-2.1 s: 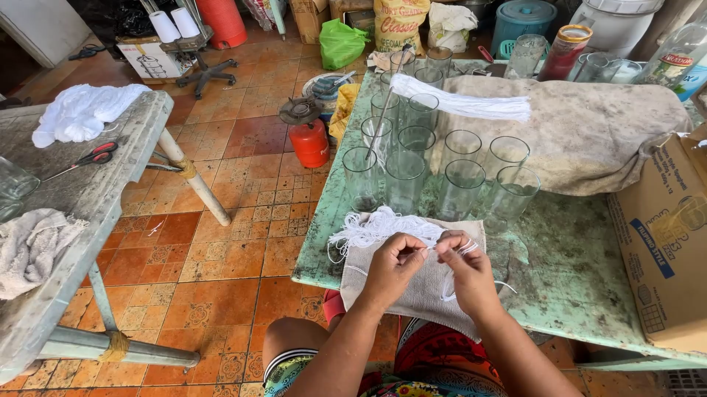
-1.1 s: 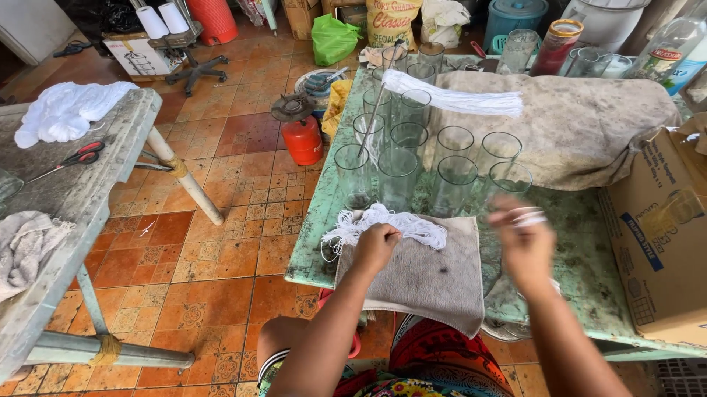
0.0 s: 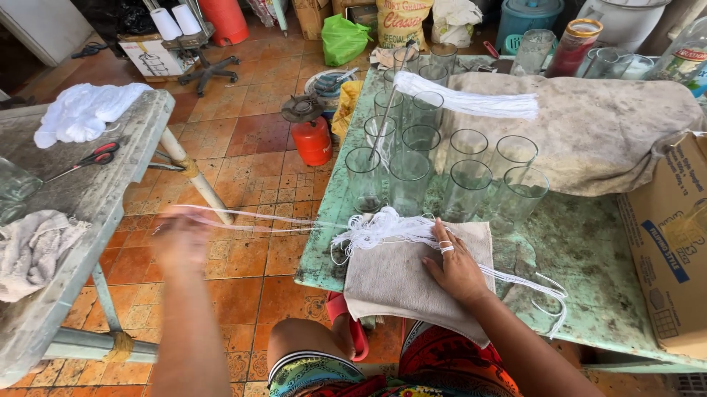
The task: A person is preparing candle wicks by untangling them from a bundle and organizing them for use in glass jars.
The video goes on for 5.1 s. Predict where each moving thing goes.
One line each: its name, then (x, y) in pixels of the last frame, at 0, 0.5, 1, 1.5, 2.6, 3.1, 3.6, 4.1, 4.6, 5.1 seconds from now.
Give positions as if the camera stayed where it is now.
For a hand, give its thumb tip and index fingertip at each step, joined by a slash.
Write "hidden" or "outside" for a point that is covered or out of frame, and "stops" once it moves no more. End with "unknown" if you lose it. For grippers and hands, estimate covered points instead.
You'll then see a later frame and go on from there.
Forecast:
bunch of knotted white wicks: (503, 277) (510, 283) (461, 300) (501, 305) (508, 306) (531, 303) (519, 301) (518, 297) (443, 282) (497, 293)
single white wick strand: (260, 223) (250, 267) (421, 261) (440, 259) (453, 273) (467, 258) (417, 260) (428, 268) (434, 260) (438, 258)
left hand: (191, 215)/(186, 219) (352, 225)/(365, 224) (439, 255)/(447, 252) (374, 256)/(380, 251) (362, 265)/(361, 268) (366, 263)/(363, 265) (457, 263)/(457, 238) (434, 265)/(433, 264) (439, 260)/(443, 260) (435, 262)/(435, 260)
right hand: (423, 261)/(440, 218) (449, 241)/(439, 229) (435, 269)/(429, 250) (512, 258)/(511, 262) (550, 266)/(555, 276) (586, 258)/(578, 257) (446, 258)/(441, 257) (443, 263)/(441, 264) (433, 260)/(427, 257) (444, 256)/(443, 258)

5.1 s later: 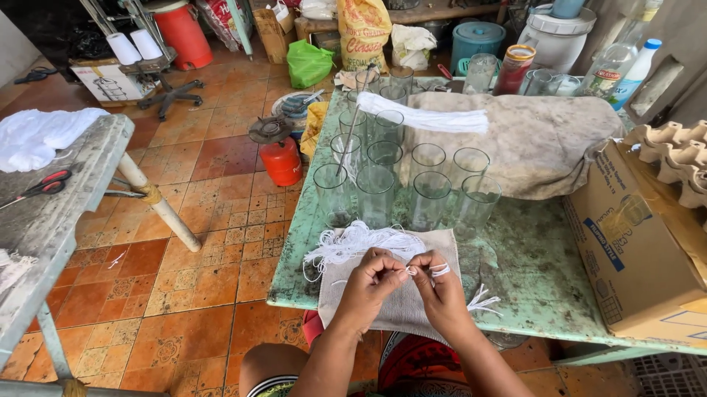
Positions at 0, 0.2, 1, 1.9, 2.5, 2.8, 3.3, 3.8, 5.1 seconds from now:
bunch of knotted white wicks: (464, 300) (468, 300) (443, 294) (472, 278) (474, 280) (464, 292) (433, 322) (476, 309) (486, 306)
single white wick strand: (407, 270) (405, 266) (424, 269) hidden hidden hidden hidden hidden hidden
single white wick strand: hidden hidden hidden hidden (152, 277) (294, 290) (397, 288) (418, 285) (414, 264)
left hand: (404, 274)/(403, 273) (402, 271)/(401, 270) (401, 276)/(403, 271) (347, 247)/(346, 248) (120, 259)/(115, 260) (380, 271)/(382, 268) (411, 280)/(413, 264) (324, 283)/(325, 285) (320, 283)/(316, 285)
right hand: (412, 268)/(411, 270) (411, 271)/(410, 268) (436, 285)/(447, 292) (390, 279)/(401, 233) (392, 278)/(400, 236) (394, 277)/(390, 241) (396, 292)/(394, 294) (506, 274)/(504, 277) (524, 255)/(505, 255)

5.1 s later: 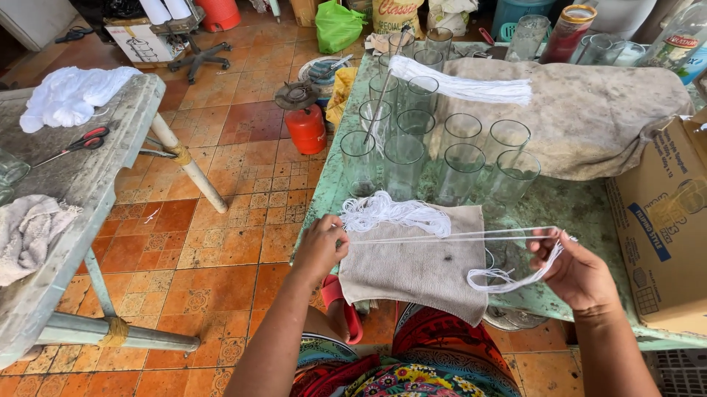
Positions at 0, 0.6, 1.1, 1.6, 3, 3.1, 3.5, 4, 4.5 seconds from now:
bunch of knotted white wicks: (514, 282) (488, 270) (482, 270) (488, 267) (489, 265) (486, 267) (484, 271) (474, 276) (480, 274)
single white wick strand: (442, 236) (422, 240) (424, 231) (423, 230) (400, 285) (398, 287) (416, 249) (425, 272) (420, 246)
left hand: (346, 248)/(343, 249) (432, 235)/(436, 224) (365, 249)/(366, 241) (419, 235)/(427, 215) (248, 232)/(235, 198) (288, 224)/(263, 188) (420, 247)/(424, 235) (430, 264)/(430, 261) (413, 244)/(413, 246)
right hand: (561, 234)/(540, 233) (435, 236)/(430, 231) (496, 219)/(492, 218) (418, 237)/(417, 236) (430, 240)/(427, 237) (422, 244)/(419, 242) (422, 247)/(417, 243) (417, 254)/(414, 264) (427, 246)/(422, 249)

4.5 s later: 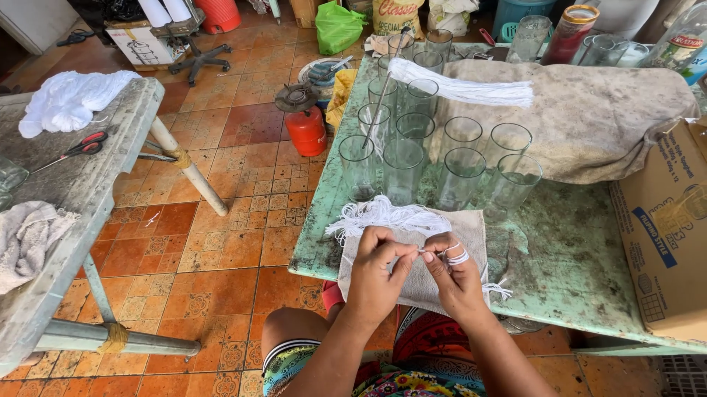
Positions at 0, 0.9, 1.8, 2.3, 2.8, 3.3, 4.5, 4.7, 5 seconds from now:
bunch of knotted white wicks: (482, 280) (444, 268) (542, 263) (504, 266) (503, 266) (499, 279) (478, 263) (512, 283) (525, 291)
single white wick strand: hidden hidden hidden hidden (154, 229) (395, 236) (436, 254) (459, 254) (450, 268)
left hand: (412, 250)/(413, 252) (417, 257)/(420, 254) (395, 237)/(395, 236) (380, 221)/(381, 219) (86, 209)/(88, 203) (427, 235)/(426, 234) (454, 267)/(460, 248) (405, 257)/(404, 264) (363, 253)/(363, 256)
right hand: (427, 252)/(422, 254) (453, 247)/(447, 247) (467, 220)/(463, 219) (405, 256)/(420, 216) (406, 255)/(419, 215) (420, 256)/(419, 236) (453, 263)/(452, 265) (514, 250)/(512, 248) (539, 264)/(541, 271)

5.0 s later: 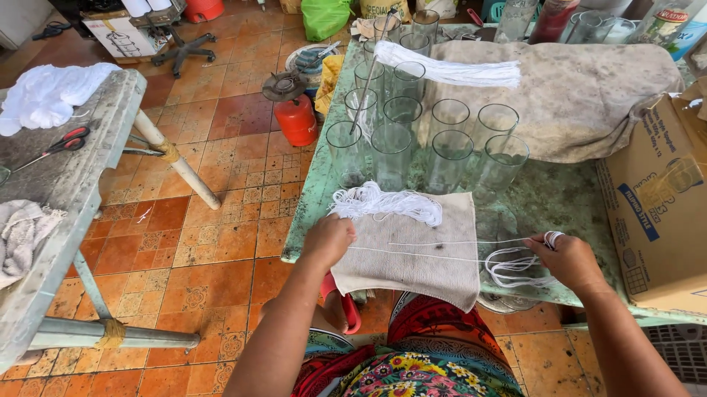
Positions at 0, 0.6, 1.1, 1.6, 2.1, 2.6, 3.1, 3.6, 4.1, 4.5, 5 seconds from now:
bunch of knotted white wicks: (514, 268) (510, 263) (507, 266) (503, 263) (494, 260) (426, 282) (480, 266) (450, 267) (469, 262) (546, 231) (495, 245)
single white wick strand: (440, 248) (427, 241) (422, 246) (413, 230) (417, 230) (423, 247) (422, 238) (429, 235) (448, 237) hidden hidden
left hand: (354, 237)/(354, 240) (354, 236)/(354, 236) (342, 249)/(339, 249) (334, 228)/(334, 222) (421, 233)/(422, 228) (428, 245)/(426, 244) (416, 239)/(415, 239) (417, 236)/(418, 237) (422, 248)/(424, 243) (377, 222)/(378, 220) (293, 195)/(294, 194)
right hand: (526, 241)/(529, 248) (509, 241)/(507, 240) (506, 237)/(502, 239) (487, 219)/(487, 217) (426, 231)/(421, 228) (417, 241)/(415, 245) (428, 232)/(424, 235) (438, 230)/(434, 238) (483, 240)/(472, 231) (493, 202)/(502, 193) (392, 244)/(412, 203)

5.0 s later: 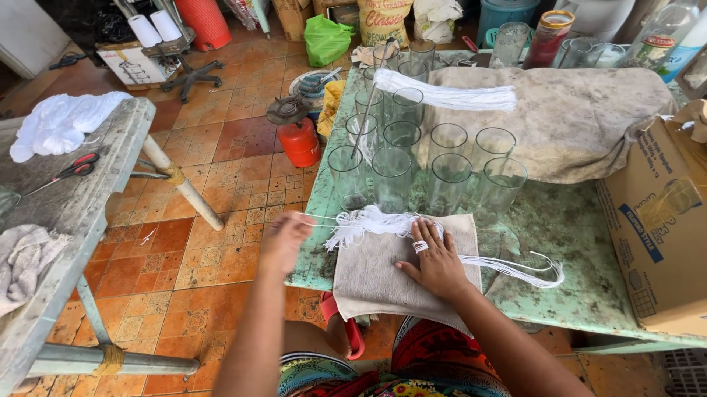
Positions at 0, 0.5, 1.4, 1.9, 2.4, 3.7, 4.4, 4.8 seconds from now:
bunch of knotted white wicks: (497, 265) (499, 265) (508, 285) (513, 284) (517, 285) (494, 275) (481, 285) (482, 282)
single white wick strand: (320, 221) (154, 244) (435, 274) (453, 265) (444, 278) (417, 259) (411, 251) (411, 249)
left hand: (296, 218)/(297, 217) (204, 205)/(212, 208) (368, 256)/(369, 253) (400, 267)/(398, 267) (363, 272)/(362, 272) (423, 262)/(424, 254) (405, 249)/(404, 248) (409, 254)/(410, 256)
right hand: (395, 265)/(414, 224) (411, 250)/(420, 224) (531, 267)/(528, 272) (551, 257)/(542, 244) (563, 258)/(554, 245) (430, 258)/(445, 221) (417, 256)/(416, 256) (415, 252)/(419, 248)

